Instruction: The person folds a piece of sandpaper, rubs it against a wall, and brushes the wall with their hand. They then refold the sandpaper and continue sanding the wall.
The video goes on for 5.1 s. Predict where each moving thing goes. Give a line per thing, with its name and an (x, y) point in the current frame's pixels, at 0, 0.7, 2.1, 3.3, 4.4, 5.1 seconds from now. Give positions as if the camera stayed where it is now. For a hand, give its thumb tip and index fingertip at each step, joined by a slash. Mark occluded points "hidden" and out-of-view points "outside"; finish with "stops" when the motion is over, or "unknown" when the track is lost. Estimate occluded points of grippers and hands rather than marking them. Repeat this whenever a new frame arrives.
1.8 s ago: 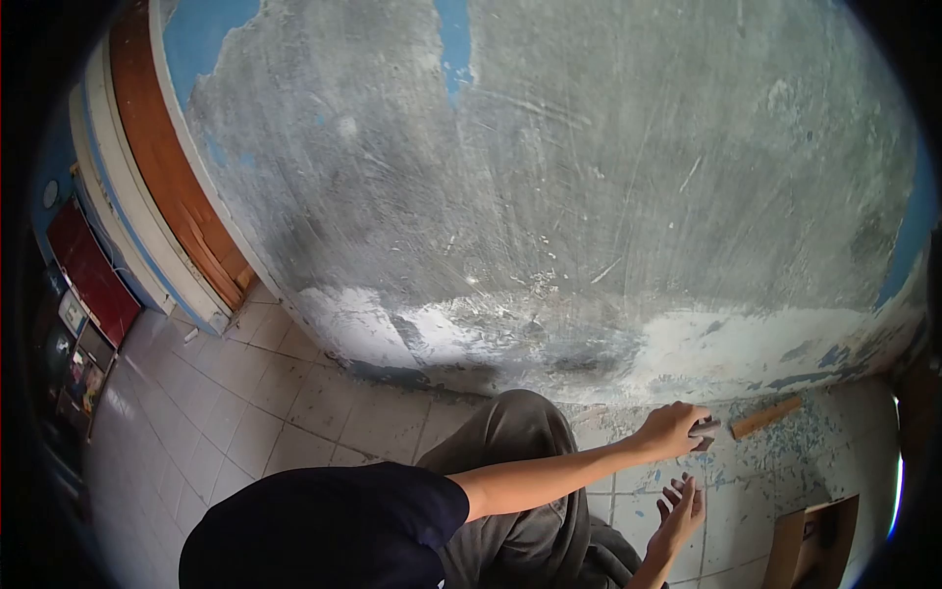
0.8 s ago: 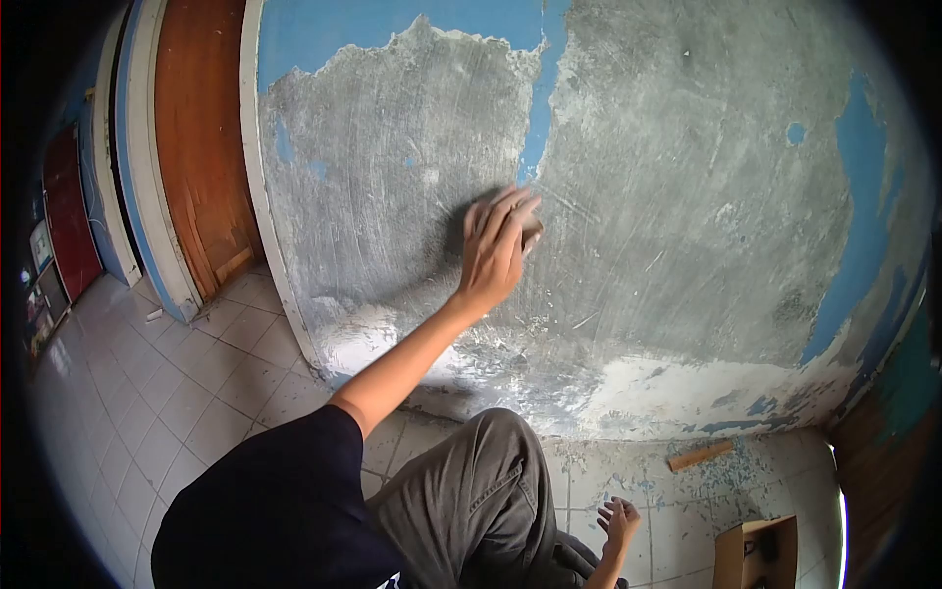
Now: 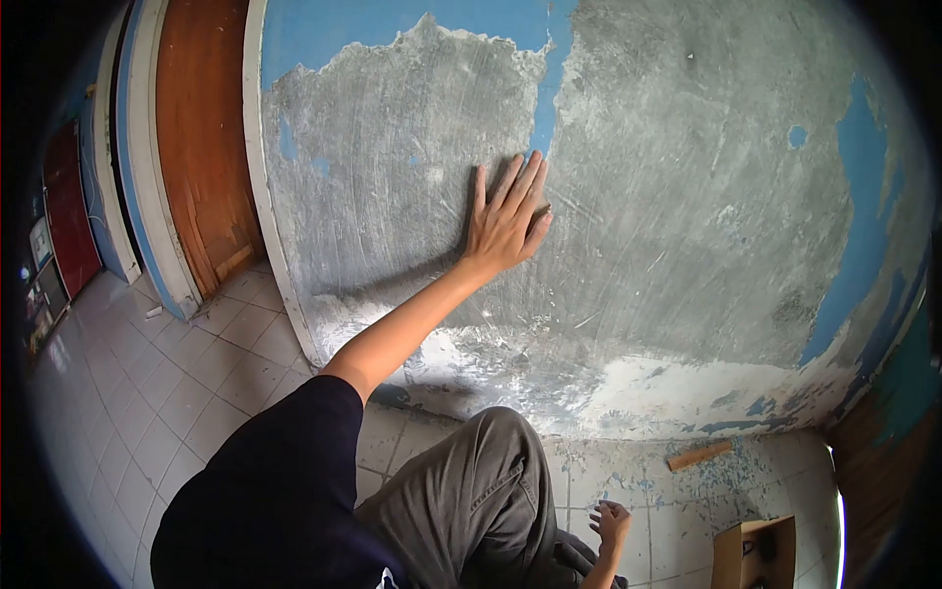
folded gray-brown sandpaper: hidden hidden (644, 521) (656, 537) stops
right hand: (603, 501)/(601, 500) (600, 503)/(599, 501) (650, 532)/(653, 525) (651, 543)/(666, 536) (649, 543)/(667, 547) (650, 546)/(670, 547)

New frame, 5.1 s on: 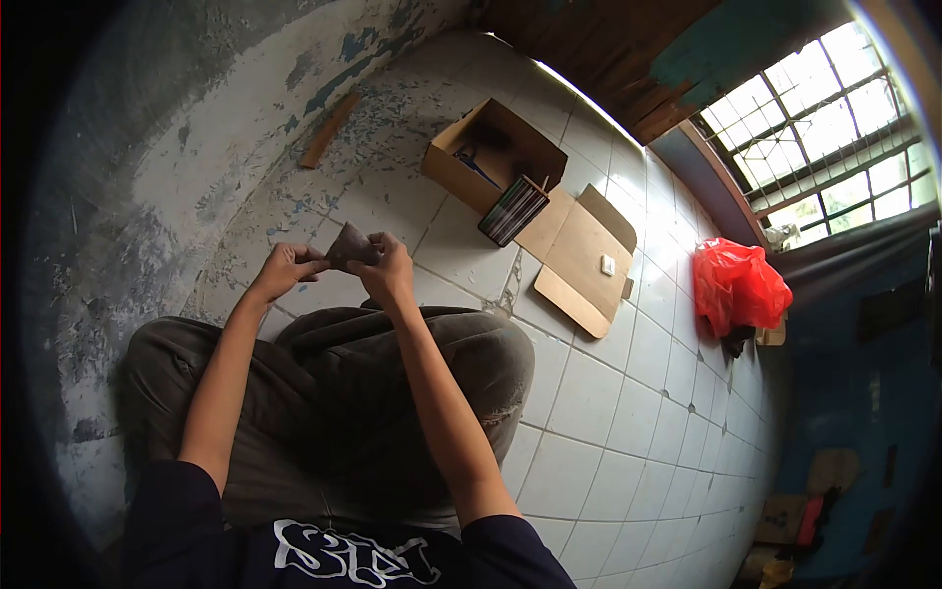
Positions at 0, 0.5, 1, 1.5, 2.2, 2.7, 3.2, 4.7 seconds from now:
folded gray-brown sandpaper: (350, 247) (350, 250) (346, 242) (349, 241) (348, 240) (336, 237) (183, 351) (172, 370)
left hand: (325, 260)/(327, 261) (327, 262)/(331, 263) (322, 253)/(320, 248) (324, 254)/(322, 254) (328, 256)/(325, 253) (318, 252)/(302, 255) (177, 362)/(171, 356) (151, 387)/(160, 376)
right hand: (349, 261)/(371, 238) (350, 260)/(370, 238) (345, 252)/(364, 231) (349, 250)/(365, 230) (350, 247)/(363, 232) (337, 251)/(352, 228) (225, 363)/(209, 312) (178, 400)/(162, 339)

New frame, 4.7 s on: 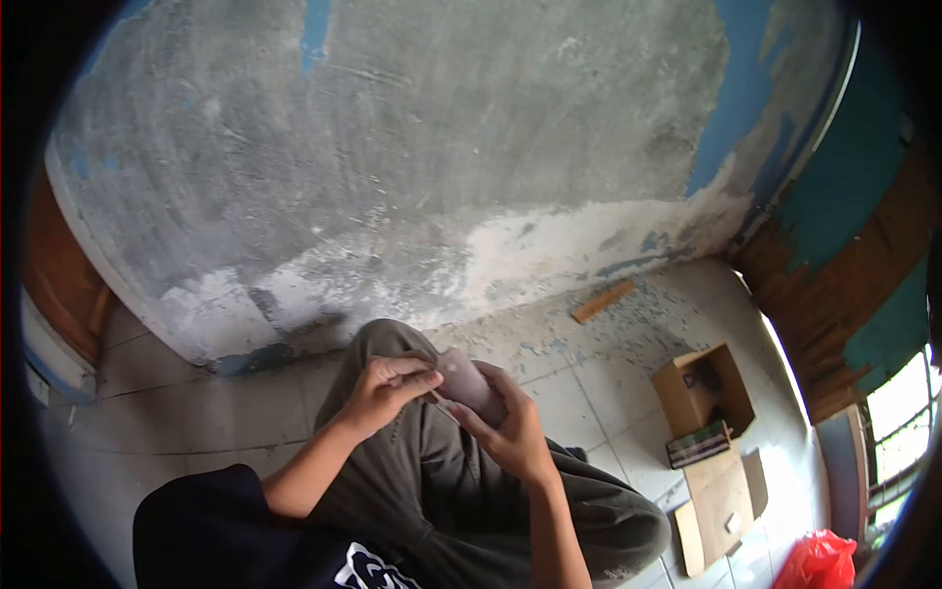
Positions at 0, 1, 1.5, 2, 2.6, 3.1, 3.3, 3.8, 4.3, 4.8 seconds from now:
folded gray-brown sandpaper: (465, 383) (406, 342) (490, 382) (516, 376) (490, 377) (509, 368) (508, 372) (512, 373) (514, 368) (454, 245)
left hand: (436, 375)/(443, 375) (384, 365)/(402, 333) (469, 434)/(504, 396) (497, 429)/(556, 385) (468, 415)/(518, 374) (485, 394)/(519, 368) (482, 401)/(518, 374) (480, 393)/(517, 385) (485, 393)/(526, 383) (428, 257)/(470, 251)
right hand: (456, 403)/(475, 359) (427, 340)/(427, 310) (487, 380)/(460, 352) (516, 370)/(486, 350) (510, 369)/(491, 371) (511, 382)/(509, 366) (512, 387)/(509, 367) (521, 385)/(517, 362) (513, 384)/(510, 363) (523, 388)/(502, 380)

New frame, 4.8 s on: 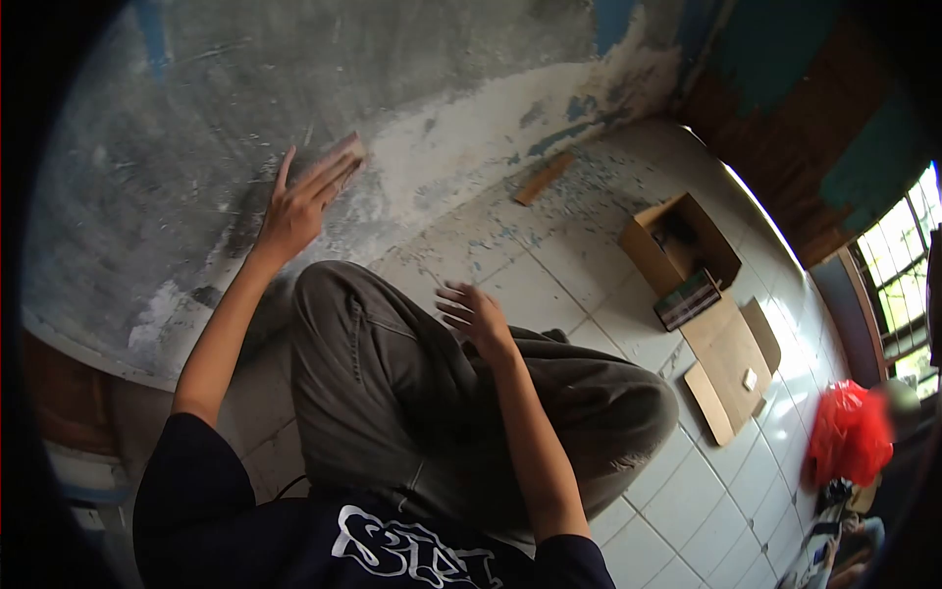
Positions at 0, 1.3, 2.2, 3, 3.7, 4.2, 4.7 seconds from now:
folded gray-brown sandpaper: (339, 161) (349, 149) (407, 113) (469, 83) (363, 138) (363, 138) (519, 113)
left hand: (319, 183)/(356, 159) (322, 175)/(368, 144) (391, 144)/(413, 112) (476, 123)/(485, 78) (364, 187)/(376, 130) (353, 166)/(370, 128) (524, 103)/(515, 88)
right hand: (469, 281)/(447, 281) (456, 305)/(450, 306) (459, 314)/(453, 310) (462, 317)/(455, 312) (464, 298)/(456, 298) (473, 309)/(466, 304) (482, 311)/(473, 309)

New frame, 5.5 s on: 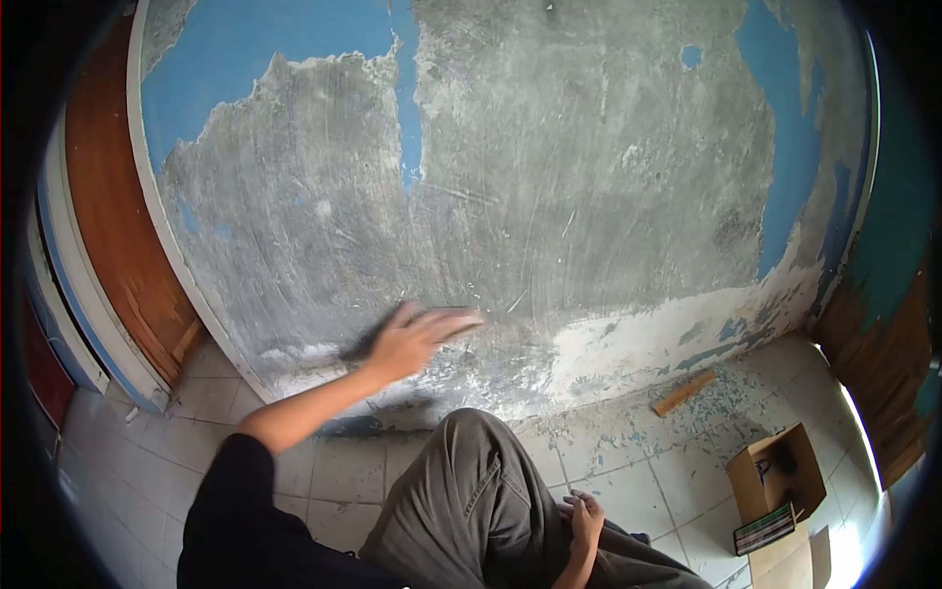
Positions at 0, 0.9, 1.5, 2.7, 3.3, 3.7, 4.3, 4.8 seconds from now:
folded gray-brown sandpaper: (453, 322) (602, 464) (612, 497) stops
left hand: (437, 331)/(478, 317) (577, 442)/(587, 450) (612, 475)/(600, 486) (613, 459)/(609, 487) (618, 485)/(613, 486) (611, 490)/(611, 485) stops
right hand: (576, 492)/(573, 487) (598, 500)/(601, 491) (605, 496)/(598, 489) (609, 494)/(601, 491) (606, 495)/(603, 491) (606, 497)/(600, 490) stops

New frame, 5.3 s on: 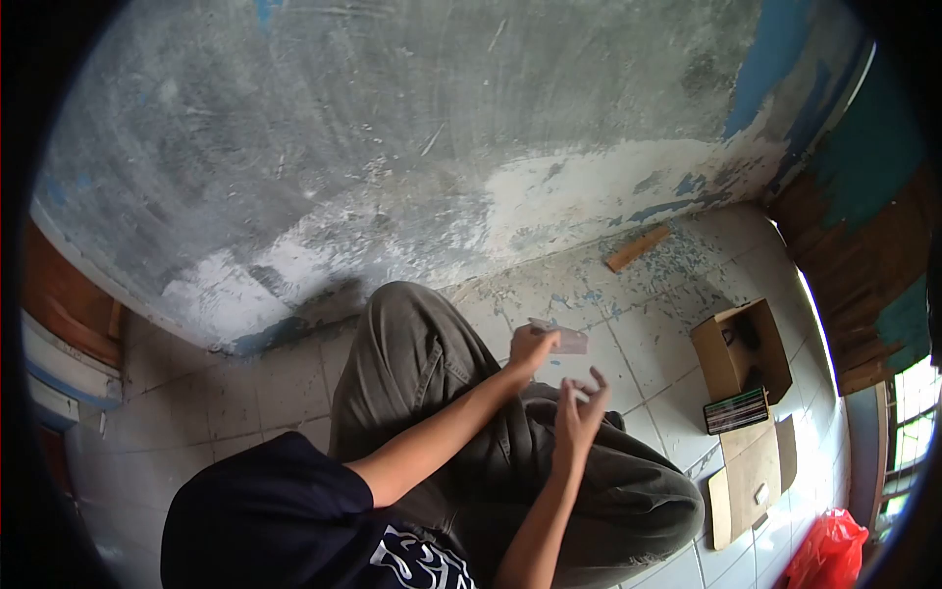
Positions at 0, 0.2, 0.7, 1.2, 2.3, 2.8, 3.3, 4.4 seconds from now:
folded gray-brown sandpaper: (561, 339) (568, 341) (564, 343) (565, 343) (567, 344) (519, 216) (451, 168) (418, 175)
left hand: (563, 337)/(560, 334) (563, 337)/(557, 342) (560, 337)/(553, 344) (560, 338)/(557, 340) (562, 338)/(557, 344) (501, 211)/(498, 210) (438, 206)/(458, 171) (412, 229)/(420, 178)
right hand: (577, 376)/(580, 364) (724, 479)/(683, 463) unknown

